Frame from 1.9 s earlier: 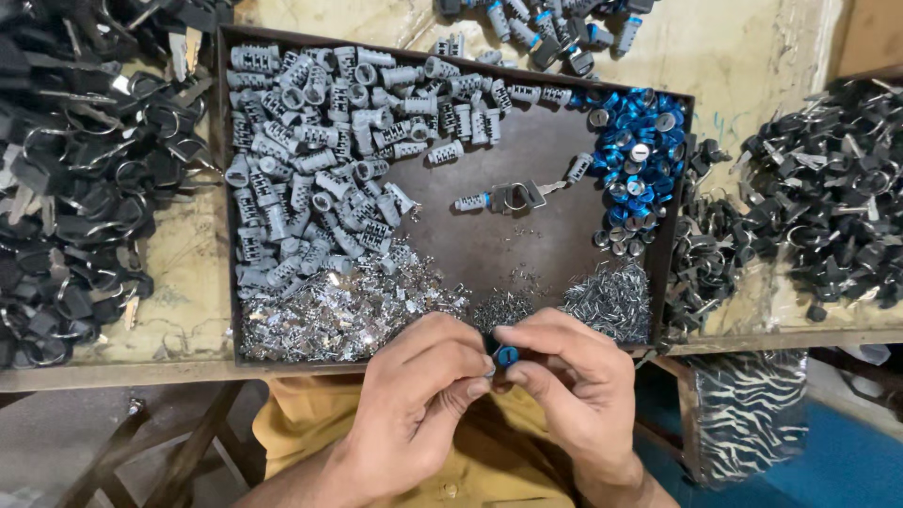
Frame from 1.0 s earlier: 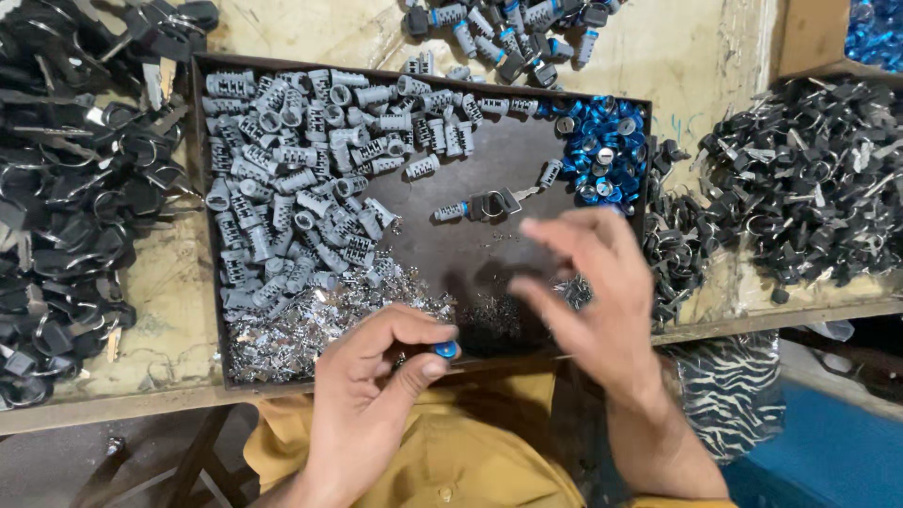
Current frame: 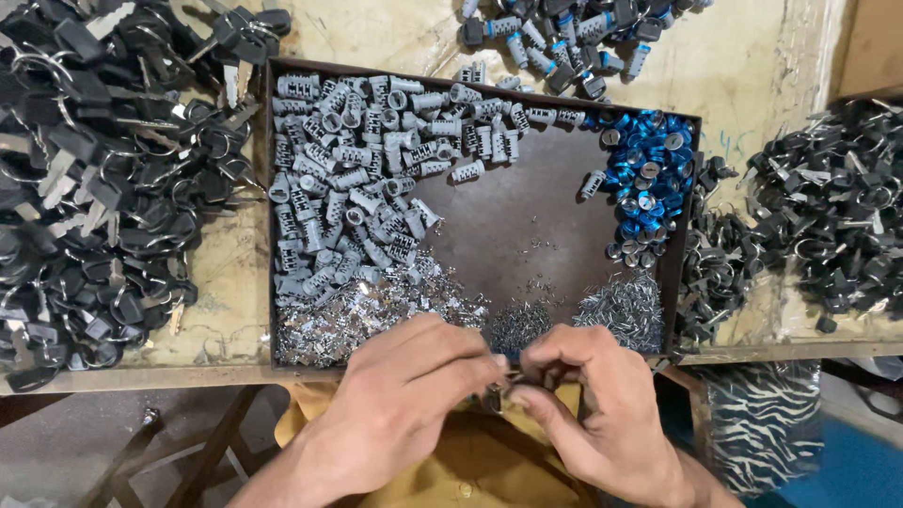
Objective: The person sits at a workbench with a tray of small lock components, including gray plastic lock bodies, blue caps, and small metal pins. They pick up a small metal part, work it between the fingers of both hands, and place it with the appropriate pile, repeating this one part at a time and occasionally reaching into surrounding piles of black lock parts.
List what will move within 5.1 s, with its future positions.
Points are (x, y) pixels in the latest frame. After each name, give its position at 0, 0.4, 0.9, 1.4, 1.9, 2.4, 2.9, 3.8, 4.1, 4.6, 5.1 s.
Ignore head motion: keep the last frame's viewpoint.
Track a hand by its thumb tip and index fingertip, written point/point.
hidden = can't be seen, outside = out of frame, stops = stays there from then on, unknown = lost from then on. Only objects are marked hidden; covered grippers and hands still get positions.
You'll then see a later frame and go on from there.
gray lock cylinder with blue cap: (497, 370) (477, 361) (482, 368) (482, 375) (520, 375) (494, 368) (719, 27) hidden hidden hidden hidden
black key pair with attached lock cylinder: (525, 381) (507, 358) (512, 362) (568, 369) (572, 362) (520, 376) outside hidden hidden hidden hidden
small metal shutter plate: hidden hidden hidden hidden hidden hidden hidden (452, 384) (478, 386) (469, 361) (490, 354)
left hand: (469, 391)/(495, 366) (481, 369)/(484, 340) (460, 355)/(473, 334) (475, 365)/(491, 372) (511, 364)/(519, 369) (489, 371)/(498, 342) (441, 319)/(435, 306) (447, 385)/(441, 373) (471, 395)/(467, 391) (459, 369)/(452, 369) (482, 361)/(476, 361)
right hand: (520, 386)/(539, 347) (511, 361)/(485, 308) (513, 362)/(490, 327) (485, 388)/(494, 354) (503, 393)/(543, 348) (490, 406)/(485, 295) (615, 206)/(686, 89) (469, 386)/(467, 382) (478, 392)/(491, 385) (555, 237)/(561, 226) (533, 315)/(532, 307)

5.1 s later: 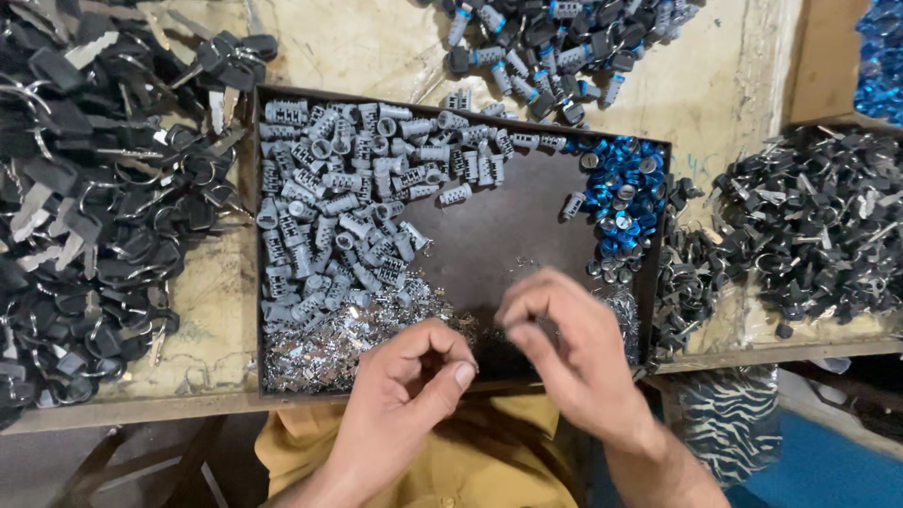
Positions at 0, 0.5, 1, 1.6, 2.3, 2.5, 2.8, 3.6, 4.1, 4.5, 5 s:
gray plastic lock body: (571, 206) (571, 206) (571, 206) (571, 206) (571, 206) (571, 206) (571, 206) (571, 206) (514, 171) (513, 363) (511, 383)
small metal shutter plate: (473, 365) (502, 385) (502, 378) (482, 386) (523, 385) (521, 385) (516, 383) (484, 364) (486, 366) (498, 364) (499, 379)
left hand: (466, 373)/(460, 374) (494, 384)/(488, 390) (496, 386)/(493, 385) (476, 391)/(473, 387) (514, 382)/(511, 388) (511, 383)/(510, 386) (511, 385)/(508, 388) (482, 370)/(476, 371) (482, 370)/(476, 371) (490, 366)/(484, 372) (494, 385)/(482, 385)
right hand: (515, 328)/(514, 321) (510, 378)/(515, 372) (515, 378)/(515, 368) (611, 348)/(609, 337) (533, 394)/(549, 386) (527, 391)/(543, 385) (522, 393)/(540, 386) (552, 229)/(557, 212) (503, 180)/(517, 154) (523, 367)/(513, 338) (511, 382)/(521, 362)

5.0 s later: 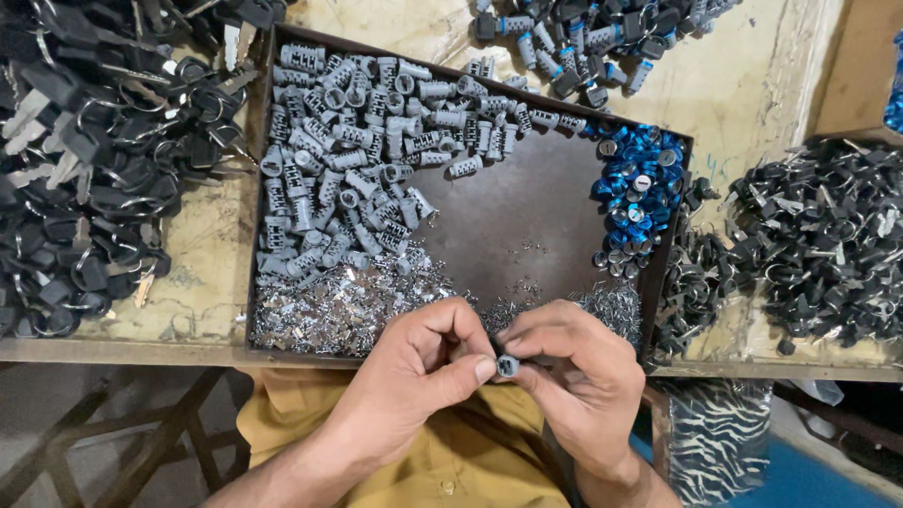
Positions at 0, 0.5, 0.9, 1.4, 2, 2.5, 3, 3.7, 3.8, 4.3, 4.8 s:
gray plastic lock body: (508, 365) (505, 369) (499, 365) (497, 377) (493, 361) (466, 350) hidden hidden hidden hidden hidden
blue metal cap: hidden hidden hidden hidden hidden hidden hidden hidden hidden (632, 177) (596, 204)
silver-lined metal cap: hidden hidden hidden hidden hidden hidden (621, 221) (640, 104) stops
left hand: (490, 367)/(478, 365) (487, 366)/(470, 365) (483, 373)/(466, 368) (485, 386)/(466, 373) (488, 369)/(482, 357) (470, 360)/(465, 349) (465, 363)/(467, 354) (462, 366)/(462, 357) (461, 363)/(461, 352) (464, 362)/(459, 354) (468, 365)/(465, 358)
right hand: (508, 366)/(520, 346) (505, 371)/(516, 351) (502, 370)/(512, 347) (501, 369)/(511, 353) (508, 363)/(521, 352) (554, 273)/(571, 245) (632, 216)/(646, 197) (645, 196)/(652, 174) (671, 176)/(689, 139) (640, 191)/(644, 177) (599, 204)/(601, 189)

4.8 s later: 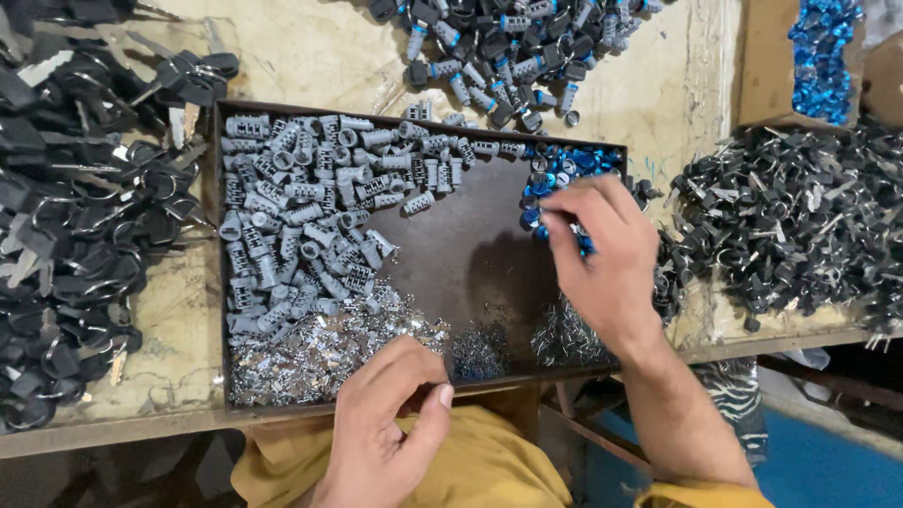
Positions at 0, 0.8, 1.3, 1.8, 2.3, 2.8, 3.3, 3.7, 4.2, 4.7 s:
gray plastic lock body: hidden (482, 383) (466, 384) (454, 384) (444, 383) (441, 388) hidden hidden hidden hidden
blue metal cap: (543, 219) (493, 381) (490, 390) (460, 382) (449, 380) (445, 385) (439, 383) (462, 379) (482, 372) (457, 400)
bunch of black-headed keys: hidden hidden hidden (679, 284) (679, 284) (731, 248) (753, 260) (786, 255) (45, 260) hidden
left hand: (445, 390)/(440, 384) (478, 400)/(468, 392) (483, 400)/(488, 360) (459, 395)/(464, 373) (447, 393)/(453, 369) (443, 398)/(449, 373) (438, 397)/(443, 374) (456, 389)/(462, 372) (477, 382)/(478, 364) (455, 412)/(461, 392)
right hand: (547, 218)/(545, 205) (500, 388)/(496, 365) (457, 416)/(480, 370) (643, 291)/(654, 264) (640, 300)/(658, 250) (704, 266)/(740, 231) (782, 269)/(779, 248) (771, 267)/(803, 252) (550, 179)/(577, 128) (702, 270)/(724, 246)

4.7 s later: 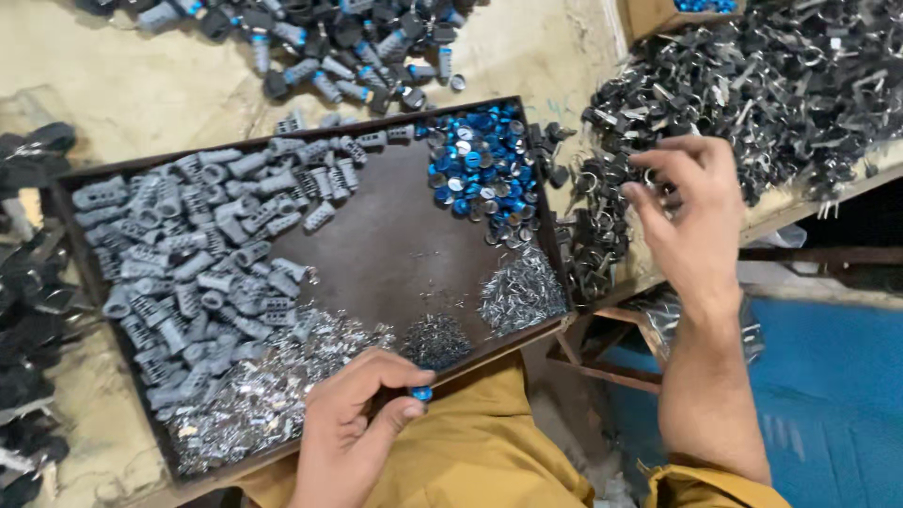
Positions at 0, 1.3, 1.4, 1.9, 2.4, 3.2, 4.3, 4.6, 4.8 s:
gray plastic lock body: hidden (391, 376) (389, 378) (391, 382) (399, 398) (385, 404) hidden hidden hidden
blue metal cap: (420, 392) (399, 374) (397, 376) (404, 377) (407, 400) (402, 400) hidden hidden hidden
black-headed key pair on ring: (646, 183) (444, 344) (447, 351) (426, 358) (468, 352) (430, 394) hidden hidden hidden
small metal shutter plate: hidden hidden hidden hidden hidden hidden hidden (345, 371) (341, 392)
left hand: (421, 405)/(422, 384) (400, 377)/(400, 357) (400, 378)/(398, 356) (411, 388)/(402, 356) (393, 388)/(411, 385) (407, 406)/(390, 385) (360, 385)/(355, 372) (336, 404)/(332, 391) (330, 410)/(319, 396)
right hand: (628, 191)/(640, 161) (458, 351)/(451, 332) (455, 359)/(454, 339) (432, 369)/(430, 349) (416, 413)/(406, 367) (448, 398)/(411, 364) (379, 354)/(342, 335) (362, 369)/(347, 354) (362, 371)/(353, 361)

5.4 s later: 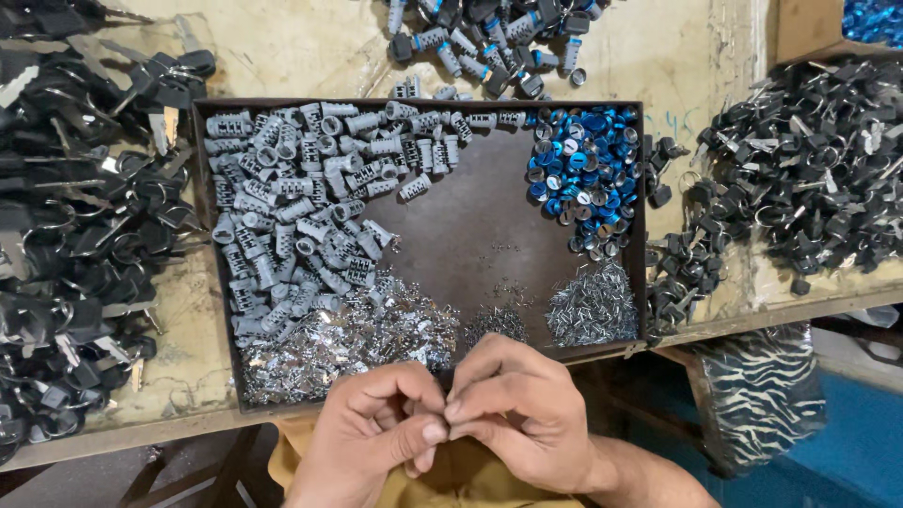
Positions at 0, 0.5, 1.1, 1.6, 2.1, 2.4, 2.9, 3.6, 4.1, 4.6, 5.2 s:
gray plastic lock body: (378, 233) (378, 233) (378, 233) (378, 233) (378, 233) (378, 233) (378, 233) (378, 233) (378, 233) (378, 233) (401, 203)
small metal shutter plate: (447, 419) (443, 385) (467, 367) (494, 376) (474, 365) (461, 376) (501, 366) (502, 364) (503, 366) (472, 361) (416, 348)
left hand: (439, 422)/(436, 415) (433, 388)/(428, 386) (457, 374)/(452, 374) (484, 380)/(482, 382) (471, 370)/(466, 370) (459, 375)/(455, 376) (491, 367)/(490, 374) (492, 365)/(493, 366) (496, 370)/(492, 370) (466, 359)/(462, 363) (414, 350)/(410, 362)
right hand: (453, 426)/(457, 411) (502, 281)/(499, 261) (490, 362)/(487, 353) (507, 374)/(508, 366) (599, 319)/(601, 284) (627, 323)/(628, 312) (517, 378)/(526, 364) (505, 373)/(515, 360) (514, 372)/(528, 362) (484, 365)/(495, 345) (438, 206)/(436, 192)

